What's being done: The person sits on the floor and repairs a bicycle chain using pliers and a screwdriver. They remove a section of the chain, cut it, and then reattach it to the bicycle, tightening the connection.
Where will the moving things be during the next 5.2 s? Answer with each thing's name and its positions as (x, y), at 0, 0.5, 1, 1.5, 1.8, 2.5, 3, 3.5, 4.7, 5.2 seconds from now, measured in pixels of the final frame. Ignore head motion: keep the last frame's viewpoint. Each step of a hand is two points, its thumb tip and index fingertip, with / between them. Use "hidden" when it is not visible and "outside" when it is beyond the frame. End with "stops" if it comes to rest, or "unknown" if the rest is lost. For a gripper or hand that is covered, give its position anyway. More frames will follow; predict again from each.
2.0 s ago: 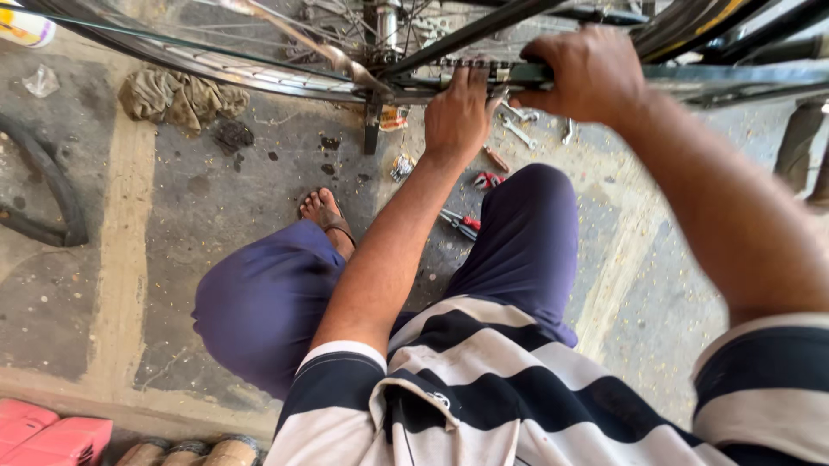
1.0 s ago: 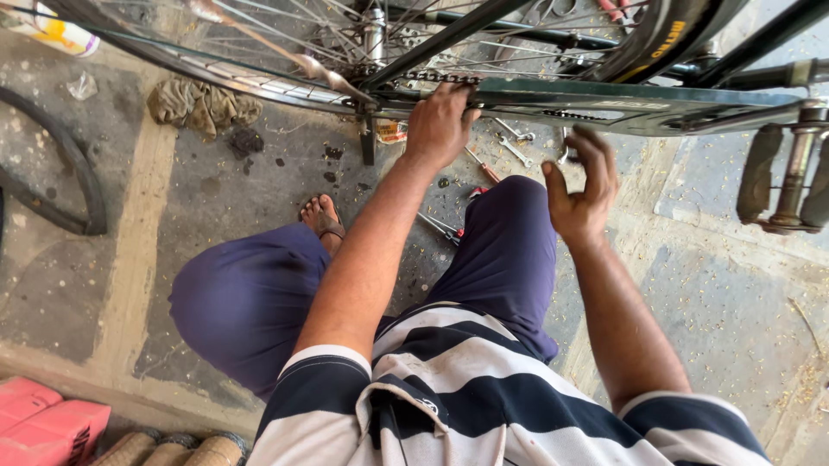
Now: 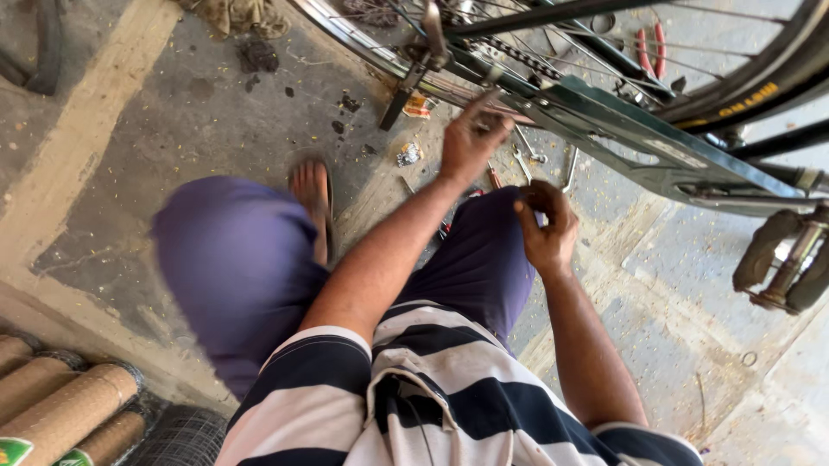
left hand: (514, 124)/(501, 93) (530, 102)/(521, 111) (531, 101)/(515, 110) (529, 101)/(523, 109) (530, 93)/(530, 104) (508, 88)/(522, 108) (512, 87)/(517, 111) (510, 87)/(513, 108) (513, 86)/(517, 101) (509, 80)/(514, 99)
right hand: (521, 203)/(537, 184) (488, 230)/(501, 218) (443, 269)/(462, 259) (441, 289)/(461, 281) (468, 314)/(491, 312) (548, 88)/(580, 69) (550, 57)/(557, 91) (551, 98)/(544, 89) (548, 107)/(544, 103) (547, 102)/(543, 90)

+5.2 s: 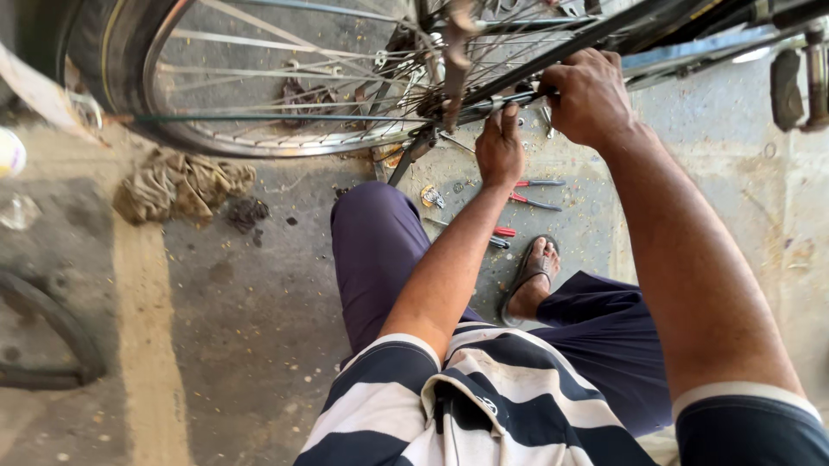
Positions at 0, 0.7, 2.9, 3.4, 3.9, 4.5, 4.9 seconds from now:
large metal scissors: hidden hidden (502, 110) (543, 131) (560, 127) stops
flat grey-brown rubber sheet: hidden hidden hidden (555, 139) (600, 153) (552, 203) (507, 203)
left hand: (511, 101)/(510, 107) (517, 179)/(508, 155) unknown
right hand: (554, 97)/(543, 90) (519, 206)/(526, 191) (500, 80)/(515, 80) (550, 160)/(551, 150) (612, 183)/(609, 161) (584, 190)/(585, 174) (591, 161)/(596, 159)

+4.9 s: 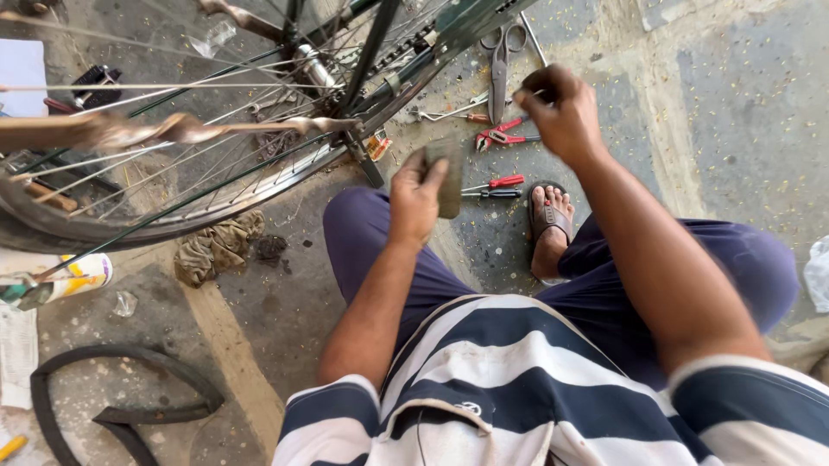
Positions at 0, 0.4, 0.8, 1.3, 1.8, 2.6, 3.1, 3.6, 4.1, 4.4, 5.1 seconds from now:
large metal scissors: (499, 62) (497, 70) (498, 71) (517, 129) (436, 196) (490, 196) (472, 204) (466, 208) (457, 213) (452, 213) (427, 225)
flat grey-brown rubber sheet: (444, 179) (400, 206) (382, 208) (397, 159) (445, 160) (414, 130) (443, 145) (466, 150) (445, 152) (449, 161) hidden
small grey rubber strip: hidden hidden hidden hidden hidden hidden hidden hidden (420, 164) (418, 180) (387, 203)
left hand: (448, 164)/(441, 142) (421, 219)/(385, 192) (400, 217)/(365, 200) (405, 169)/(403, 155) (435, 167)/(446, 154) (398, 135)/(363, 108) (436, 147)/(427, 131) (438, 161)/(427, 146) (424, 167)/(414, 153) (427, 178)/(422, 168) (385, 197)/(378, 184)
right hand: (517, 99)/(525, 94) (493, 103)/(513, 91) (487, 107)/(497, 99) (522, 121)/(527, 119) (480, 204)/(486, 189) (494, 236)/(472, 238) (474, 252)/(458, 230) (465, 249)/(461, 237) (448, 250)/(467, 251) (445, 248)/(463, 241) (428, 260)/(455, 247)

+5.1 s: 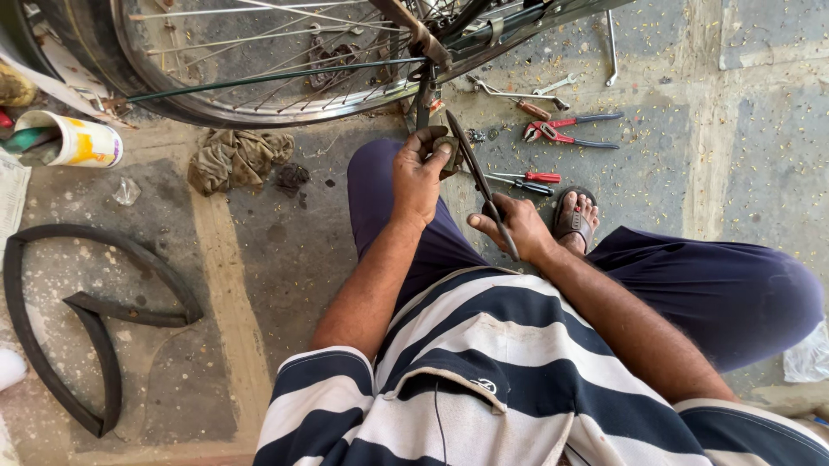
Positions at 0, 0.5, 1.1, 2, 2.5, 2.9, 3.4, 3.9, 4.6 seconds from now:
large metal scissors: (482, 185) (484, 178) (491, 179) (481, 204) (484, 213) stops
small grey rubber strip: (447, 153) (453, 158) (455, 156) (463, 146) (490, 135) (503, 135) (509, 135) (509, 130) (518, 98)
left hand: (448, 146)/(444, 131) (458, 154)/(452, 134) (461, 147)/(459, 136) (459, 166)/(462, 144) (482, 144)/(483, 129) (497, 147)/(497, 120) (505, 144)/(507, 128) (506, 141)/(511, 123) (509, 105)/(514, 92)
right hand: (471, 221)/(495, 218) (470, 227)/(507, 200) (480, 225)/(516, 200) (485, 230)/(500, 211) (498, 148)/(503, 133) (508, 148)/(509, 135) (513, 147)/(514, 131) (518, 139)/(521, 128) (526, 104)/(527, 94)

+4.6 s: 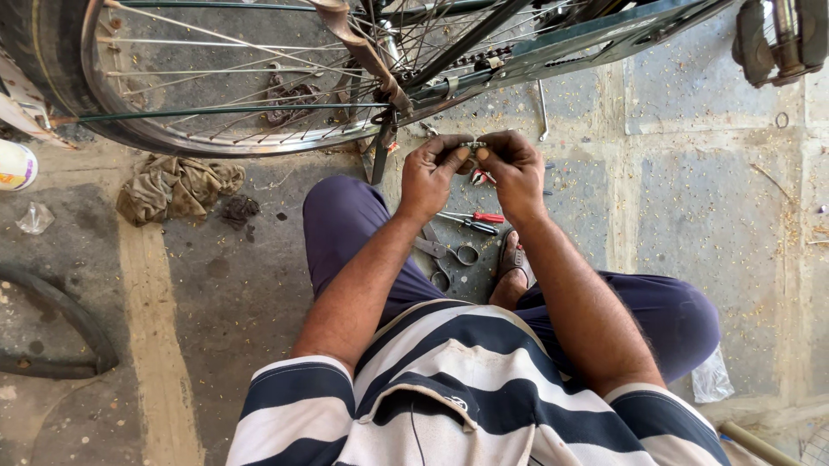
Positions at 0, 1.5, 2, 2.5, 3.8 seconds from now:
small grey rubber strip: (474, 145) (503, 48) (493, 67) (480, 97) hidden
left hand: (466, 150)/(470, 139) (499, 91)/(482, 86) (479, 86)/(478, 83) (481, 88)/(476, 81) (485, 83)/(473, 75)
right hand: (481, 150)/(481, 142) (511, 52)/(515, 43) (493, 69)/(493, 63) (491, 81)/(483, 88) (482, 72)/(474, 72)

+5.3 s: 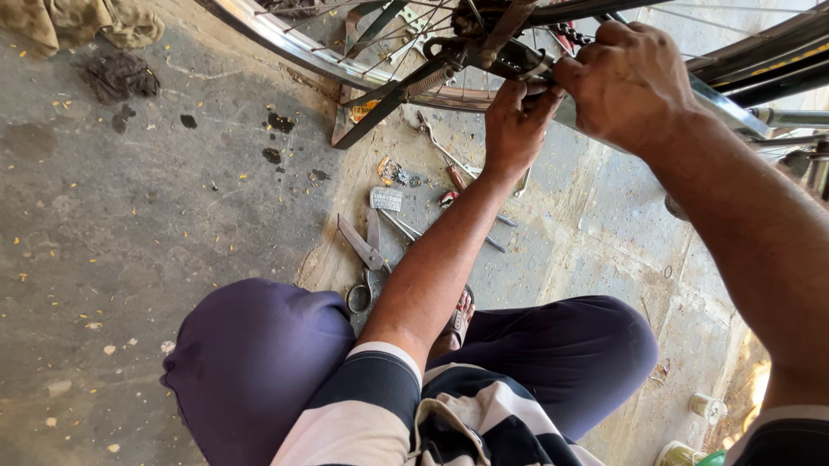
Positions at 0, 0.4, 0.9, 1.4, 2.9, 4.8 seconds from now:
left hand: (563, 88)/(549, 78) (563, 89)/(557, 84) (558, 89)/(551, 88) (554, 86)/(547, 82) (550, 94)/(551, 91) (564, 106)/(545, 111)
right hand: (577, 73)/(564, 76) (575, 69)/(575, 81) (596, 64)/(583, 78) (577, 75)/(570, 85) (597, 102)/(591, 95) (440, 222)/(438, 223)

